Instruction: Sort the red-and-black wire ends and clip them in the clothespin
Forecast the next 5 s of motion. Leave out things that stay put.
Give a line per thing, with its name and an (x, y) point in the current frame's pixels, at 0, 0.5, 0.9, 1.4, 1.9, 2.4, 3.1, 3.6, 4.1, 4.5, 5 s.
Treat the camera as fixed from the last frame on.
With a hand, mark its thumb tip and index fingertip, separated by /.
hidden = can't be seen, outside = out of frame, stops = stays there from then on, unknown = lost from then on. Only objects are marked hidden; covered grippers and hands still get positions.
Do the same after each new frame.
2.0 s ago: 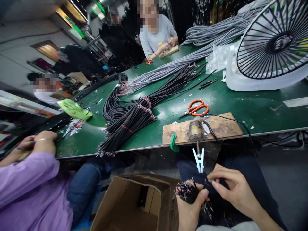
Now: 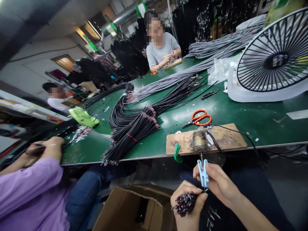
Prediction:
bundle of black cables with red-and-white wire ends: (185, 203) (188, 202) (197, 212) (197, 214) (193, 212) (193, 208) (190, 208) (186, 200) (190, 203) (194, 201) (193, 213)
left hand: (206, 191)/(202, 196) (206, 195)/(206, 199) (216, 203)/(216, 207) (213, 211)/(210, 213) (210, 210)/(208, 211) (215, 208)/(213, 209) (211, 204)/(209, 204) (204, 191)/(204, 194) (207, 197)/(208, 202) (203, 201)/(201, 203) (208, 210)/(207, 216)
right hand: (204, 165)/(196, 177) (215, 168)/(208, 177) (211, 198)/(212, 206) (216, 199)/(212, 205) (216, 201)/(213, 206) (218, 201)/(216, 209) (210, 175)/(210, 186) (205, 162)/(197, 172) (214, 186)/(209, 188) (211, 223)/(211, 226) (208, 202)/(207, 205)

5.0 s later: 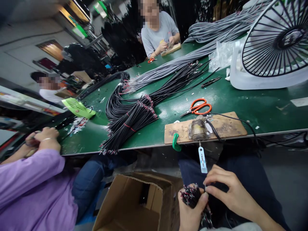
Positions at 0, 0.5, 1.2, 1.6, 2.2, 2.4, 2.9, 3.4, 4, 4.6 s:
bundle of black cables with red-and-white wire ends: (191, 196) (191, 196) (182, 192) (188, 191) (184, 185) (185, 181) (184, 182) (190, 192) stops
left hand: (205, 193)/(204, 198) (207, 187)/(207, 194) (201, 183)/(198, 186) (206, 187)/(205, 189) (207, 179)/(203, 181) (206, 176)/(203, 178) (196, 182)/(197, 180) unknown
right hand: (205, 186)/(204, 188) (209, 182)/(206, 188) (215, 171)/(213, 174) (207, 180)/(208, 188) (201, 149)/(195, 160) (206, 148)/(194, 159) (210, 166)/(209, 171) (206, 181)/(202, 187) (207, 187)/(207, 192) (213, 191)/(206, 190)

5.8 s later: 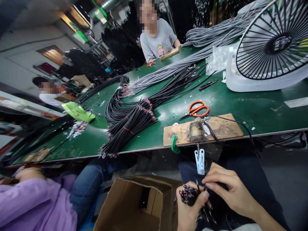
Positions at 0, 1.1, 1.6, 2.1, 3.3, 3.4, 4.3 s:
bundle of black cables with red-and-white wire ends: (189, 195) (187, 193) (187, 188) (186, 194) (195, 192) (189, 190) (191, 191)
right hand: (206, 184)/(202, 187) (205, 180)/(206, 185) (207, 186)/(206, 195) (205, 154)/(202, 166) (204, 180)/(205, 187) (205, 177)/(207, 186) (207, 184)/(209, 189)

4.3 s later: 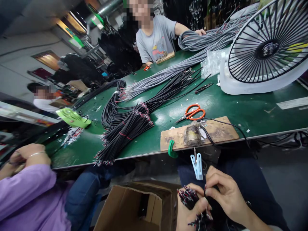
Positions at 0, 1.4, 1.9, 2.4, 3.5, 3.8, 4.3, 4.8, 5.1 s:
bundle of black cables with red-and-white wire ends: (189, 197) (182, 195) (187, 192) (187, 200) (182, 192) (181, 193) (182, 194) (180, 191) (181, 190)
left hand: (206, 199)/(204, 195) (199, 188)/(199, 192) (195, 190)/(189, 191) (202, 197)/(193, 198) (198, 188)/(199, 192) (198, 193)/(197, 193) (202, 197)/(199, 194) (199, 183)/(197, 185) (200, 183)/(198, 185)
right hand: (205, 189)/(207, 195) (209, 165)/(202, 174) (199, 228)/outside (203, 192)/(200, 197) (204, 185)/(203, 184) (203, 179)/(205, 186) (200, 179)/(201, 186) (194, 155)/(192, 169) (204, 152)/(195, 168)

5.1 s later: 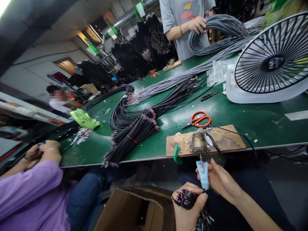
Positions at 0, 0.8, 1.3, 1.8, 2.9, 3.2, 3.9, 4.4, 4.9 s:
bundle of black cables with red-and-white wire ends: (186, 199) (188, 202) (191, 204) (190, 202) (186, 205) (186, 207) (182, 202) (190, 211) (188, 212)
left hand: (206, 193)/(204, 195) (207, 202)/(199, 203) (209, 203)/(203, 207) (209, 202)/(208, 206) (208, 202)/(206, 201) (204, 207)/(202, 206) (199, 201)/(201, 206) (209, 215)/(205, 201) (208, 215)/(203, 203)
right hand: (209, 160)/(200, 177) (208, 186)/(212, 199) (209, 194)/(208, 203) (207, 189)/(210, 200) (205, 166)/(198, 181) (210, 205)/(210, 195) (207, 197)/(204, 195) (205, 202)/(200, 210) (210, 203)/(206, 211)

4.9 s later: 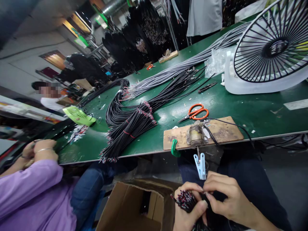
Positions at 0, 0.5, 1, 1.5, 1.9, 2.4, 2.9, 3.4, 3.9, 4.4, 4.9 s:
bundle of black cables with red-and-white wire ends: (186, 201) (189, 196) (185, 198) (184, 189) (191, 191) (193, 189) (194, 198) (193, 201) (190, 194) (189, 194) (184, 191)
left hand: (205, 203)/(201, 192) (207, 200)/(204, 191) (206, 195)/(203, 195) (202, 184)/(201, 187) (205, 186)/(202, 189) (204, 186)/(204, 188) (207, 197)/(199, 197) (212, 205)/(208, 205) (206, 192)/(205, 194) (209, 193)/(207, 194) (202, 182)/(201, 186)
right hand: (207, 192)/(203, 200) (206, 190)/(207, 199) (204, 155)/(200, 168) (207, 150)/(199, 162) (219, 203)/(203, 185) (208, 193)/(210, 200) (206, 189)/(204, 189) (211, 193)/(203, 189) (209, 182)/(207, 191) (206, 180)/(209, 186) (200, 155)/(194, 165)

